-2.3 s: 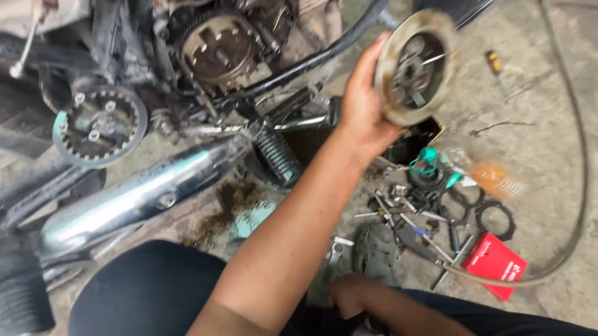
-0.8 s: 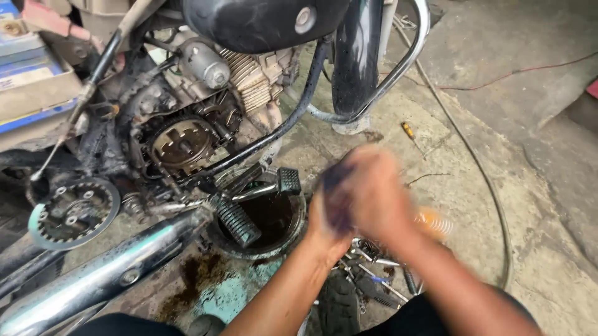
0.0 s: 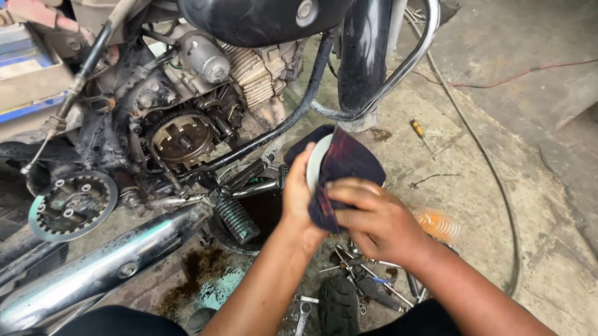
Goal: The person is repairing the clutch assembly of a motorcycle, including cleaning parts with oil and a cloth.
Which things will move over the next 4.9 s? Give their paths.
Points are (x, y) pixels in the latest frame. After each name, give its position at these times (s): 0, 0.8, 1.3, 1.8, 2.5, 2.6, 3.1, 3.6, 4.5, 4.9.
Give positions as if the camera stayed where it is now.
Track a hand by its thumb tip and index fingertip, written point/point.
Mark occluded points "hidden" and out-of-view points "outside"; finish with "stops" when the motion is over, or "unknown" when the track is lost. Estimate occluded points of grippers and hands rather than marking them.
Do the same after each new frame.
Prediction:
round silver clutch hub: (320, 166) (335, 193) (337, 174) (312, 156) (337, 168) (342, 173) (323, 165) (337, 168) (368, 174) (340, 169)
dark navy cloth: (343, 170) (346, 148) (363, 156) (374, 207) (377, 208) (362, 182) (396, 224) (315, 171) (361, 251) (423, 150)
left hand: (308, 146)/(334, 146) (322, 160)/(347, 149) (310, 153)/(335, 134) (275, 145)/(301, 117) (311, 156)/(330, 125) (332, 163)/(344, 131) (305, 158)/(323, 128) (327, 172)/(350, 146) (322, 163)/(356, 126) (334, 154)/(328, 129)
right hand: (352, 219)/(337, 212) (345, 191)/(337, 180) (360, 172)/(368, 152) (385, 170)/(377, 164) (367, 195)/(368, 170) (351, 204)/(354, 172) (407, 179)/(399, 163) (336, 180)/(334, 152) (389, 178)/(362, 169) (433, 164)/(408, 150)

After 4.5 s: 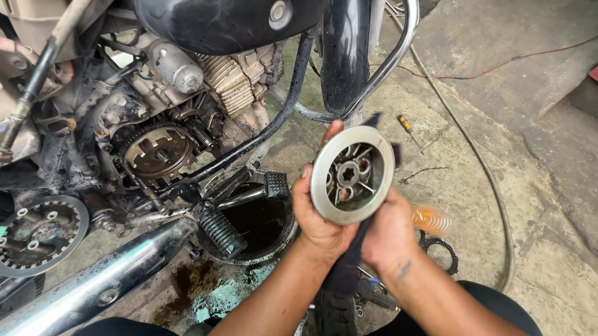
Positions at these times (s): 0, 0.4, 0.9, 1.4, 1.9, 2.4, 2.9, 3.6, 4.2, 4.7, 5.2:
round silver clutch hub: (352, 175) (324, 170) (414, 133) (364, 162) (368, 210) (298, 161) (273, 172) (289, 181) (301, 188) (308, 189) (315, 191)
dark navy cloth: (351, 252) (408, 145) (413, 195) (403, 148) (365, 166) (362, 170) (298, 207) (301, 192) (302, 193) (312, 204) (347, 192)
left hand: (303, 166)/(338, 125) (315, 156)/(310, 129) (370, 196)/(359, 173) (314, 148)/(323, 129) (344, 166)/(327, 139) (240, 136)/(238, 128) (232, 141)/(225, 131) (269, 150)/(263, 143) (276, 161)/(266, 158) (283, 170)/(274, 167) (278, 166)/(273, 162)
right hand: (376, 175)/(348, 167) (419, 159)/(393, 146) (474, 131)/(436, 120) (428, 144)/(387, 132) (369, 168)/(374, 156) (390, 170)/(385, 150) (312, 196)/(303, 166) (330, 202)/(324, 179) (301, 175)/(307, 170) (306, 175)/(316, 172) (361, 150)/(362, 145)

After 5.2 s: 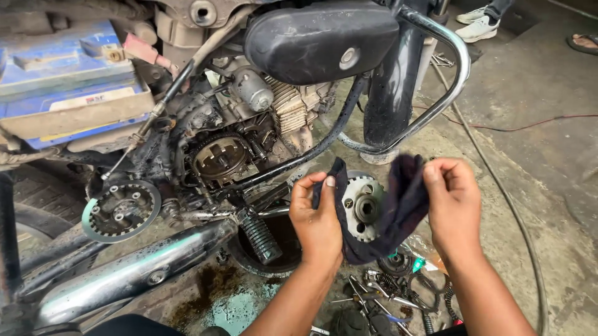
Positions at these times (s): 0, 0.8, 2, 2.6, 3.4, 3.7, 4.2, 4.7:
round silver clutch hub: (363, 209) (372, 217) (355, 198) (358, 194) (407, 196) (427, 188) (424, 188) (398, 222)
dark navy cloth: (392, 215) (387, 233) (385, 226) (349, 225) (377, 226) (362, 215) (382, 215) (359, 205)
left hand: (332, 181)/(327, 177) (356, 183)/(350, 177) (319, 171)/(316, 167) (321, 174)/(316, 171) (353, 191)/(362, 188) (344, 197)/(366, 193) (380, 190)/(386, 176) (367, 188)/(371, 177)
right hand: (410, 178)/(411, 174) (389, 208)/(407, 204) (393, 205)/(409, 209) (370, 220)/(384, 226) (448, 172)/(438, 174) (484, 172)/(464, 168) (479, 176)/(456, 170) (432, 180)/(414, 185)

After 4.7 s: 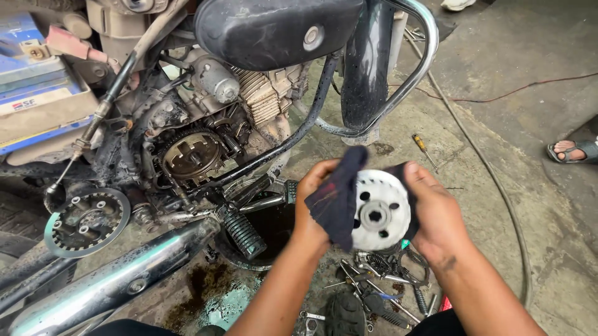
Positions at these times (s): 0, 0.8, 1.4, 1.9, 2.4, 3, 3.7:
round silver clutch hub: (377, 211) (374, 218) (392, 200) (348, 184) (372, 217) (371, 237) (385, 189)
dark navy cloth: (336, 198) (323, 201) (330, 203) (299, 194) (320, 201) (330, 208) (299, 190)
left hand: (343, 179)/(346, 168) (352, 185)/(353, 167) (345, 189)/(352, 170) (363, 199)/(367, 178) (362, 189)/(367, 176) (355, 192)/(363, 184) (308, 177)/(310, 171)
right hand: (407, 165)/(390, 171) (397, 175)/(384, 179) (420, 169)/(414, 173) (394, 180)/(385, 176) (396, 175)/(388, 180) (376, 188)/(372, 193) (434, 171)/(420, 182)

